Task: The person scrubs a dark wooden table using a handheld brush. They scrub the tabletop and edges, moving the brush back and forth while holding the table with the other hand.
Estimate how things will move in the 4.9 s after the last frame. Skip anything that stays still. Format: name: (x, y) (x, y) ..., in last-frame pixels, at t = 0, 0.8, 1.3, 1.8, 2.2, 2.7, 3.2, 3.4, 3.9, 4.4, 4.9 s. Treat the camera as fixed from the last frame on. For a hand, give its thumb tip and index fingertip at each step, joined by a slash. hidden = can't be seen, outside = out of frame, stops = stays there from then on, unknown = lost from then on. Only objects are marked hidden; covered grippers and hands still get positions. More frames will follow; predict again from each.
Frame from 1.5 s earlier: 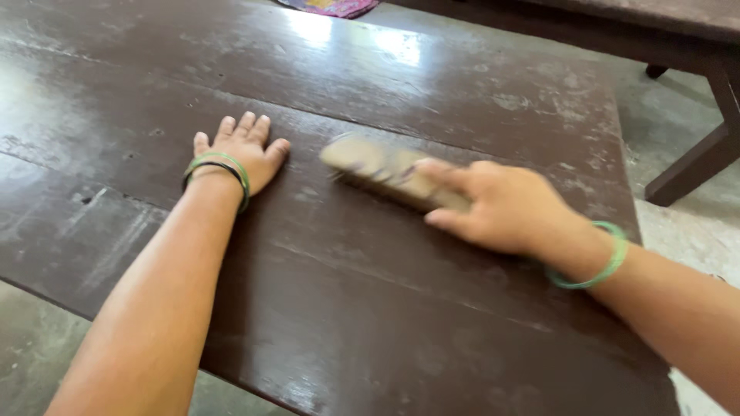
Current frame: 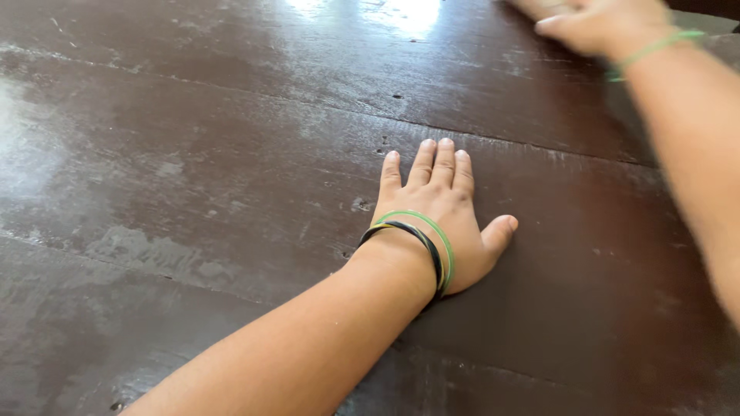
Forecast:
wooden scrub brush: (543, 7) (475, 148) (530, 160) (625, 158) (450, 390) (402, 288) (467, 181) (424, 379) (438, 173) (584, 76) (460, 221)
left hand: (507, 220)/(457, 146) (468, 222)/(434, 154) (389, 250)/(361, 204) (324, 239)/(330, 212) (236, 224)/(301, 201) (218, 227)/(284, 196) (245, 230)/(299, 201) (244, 231)/(303, 204) (248, 219)/(292, 201) (309, 222)/(310, 216) (300, 188)/(303, 196)
right hand: (532, 28)/(561, 7) (517, 198)/(510, 134) (561, 224)/(556, 148) (645, 223)/(646, 155) outside/(492, 334) (482, 350)/(439, 260) (494, 236)/(488, 164) outside/(465, 342) (482, 229)/(470, 165) (579, 124)/(586, 71) (543, 273)/(510, 202)

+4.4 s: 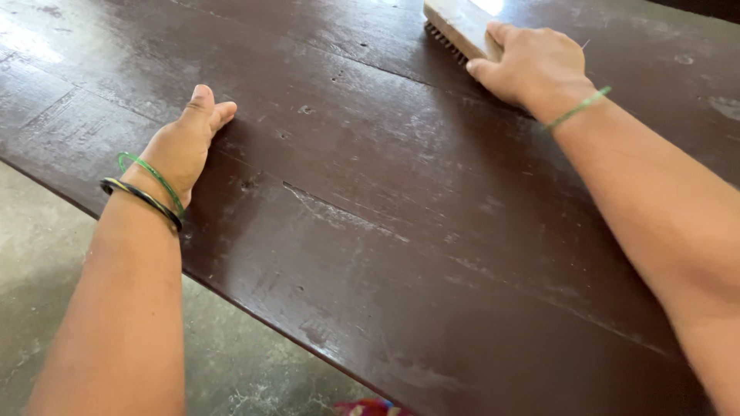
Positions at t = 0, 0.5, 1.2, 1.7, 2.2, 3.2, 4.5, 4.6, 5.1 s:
wooden scrub brush: (472, 31) (334, 128) (342, 76) (359, 111) (311, 95) outside outside outside (278, 15)
left hand: (201, 89)/(235, 110) (193, 62)/(231, 94) (178, 40)/(217, 76) (219, 88)/(229, 77) (238, 137)/(219, 93) (232, 157)/(211, 105) (240, 163)/(214, 106) (241, 164)/(214, 107) (239, 172)/(218, 113)
right hand: (462, 72)/(482, 30) (384, 176)/(381, 122) (352, 114)/(368, 62) (382, 159)/(394, 103) (344, 145)/(354, 91) (404, 18)/outside outside outside (304, 47)/(312, 13)

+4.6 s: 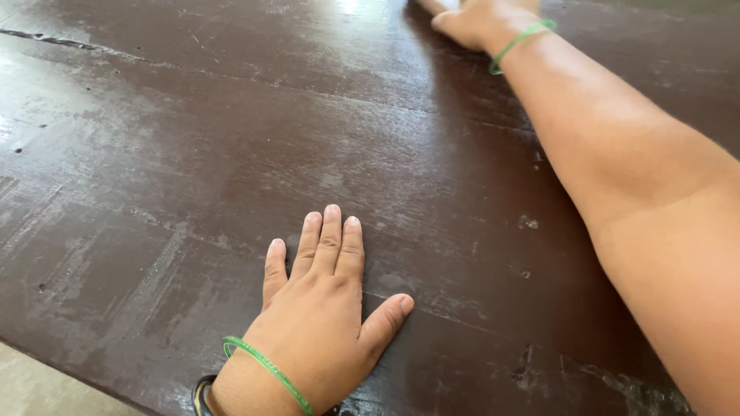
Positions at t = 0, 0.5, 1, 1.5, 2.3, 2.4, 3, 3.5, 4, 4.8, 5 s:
wooden scrub brush: (437, 5) (380, 82) (247, 85) (298, 49) (411, 197) (433, 234) (454, 296) (390, 171) (369, 139) (371, 172) (442, 266)
left hand: (401, 301)/(342, 223) (393, 307)/(341, 226) (393, 312)/(338, 227) (403, 315)/(350, 228) (389, 302)/(334, 223) (387, 303)/(332, 223) (350, 279)/(319, 226) (235, 237)/(275, 223) (197, 235)/(238, 225) (301, 240)/(288, 215) (354, 260)/(319, 222)
right hand: (428, 25)/(453, 15) (420, 117)/(417, 72) (299, 94)/(291, 51) (320, 83)/(325, 49) (472, 253)/(460, 191) (498, 290)/(477, 217) (534, 356)/(493, 278) (437, 237)/(429, 185) (390, 194)/(389, 148) (414, 228)/(406, 171) (502, 323)/(480, 251)

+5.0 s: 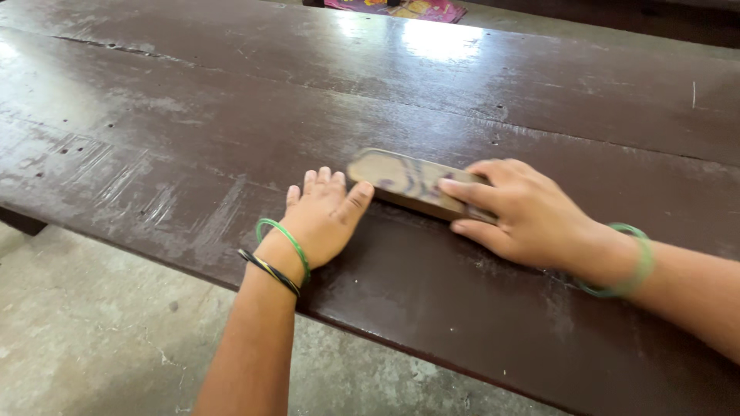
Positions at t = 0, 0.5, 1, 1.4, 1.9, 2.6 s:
wooden scrub brush: (423, 187) (414, 142) (513, 98) (503, 204) (464, 163) (518, 171)
left hand: (366, 190)/(339, 175) (420, 216)/(384, 186) (419, 219)/(381, 185) (420, 222)/(383, 186) (418, 235)/(382, 184) (478, 215)/(439, 168)
right hand: (460, 221)/(447, 178) (447, 178)/(442, 143) (522, 135)/(530, 103) (543, 243)/(531, 198) (503, 206)/(495, 166) (556, 216)/(550, 175)

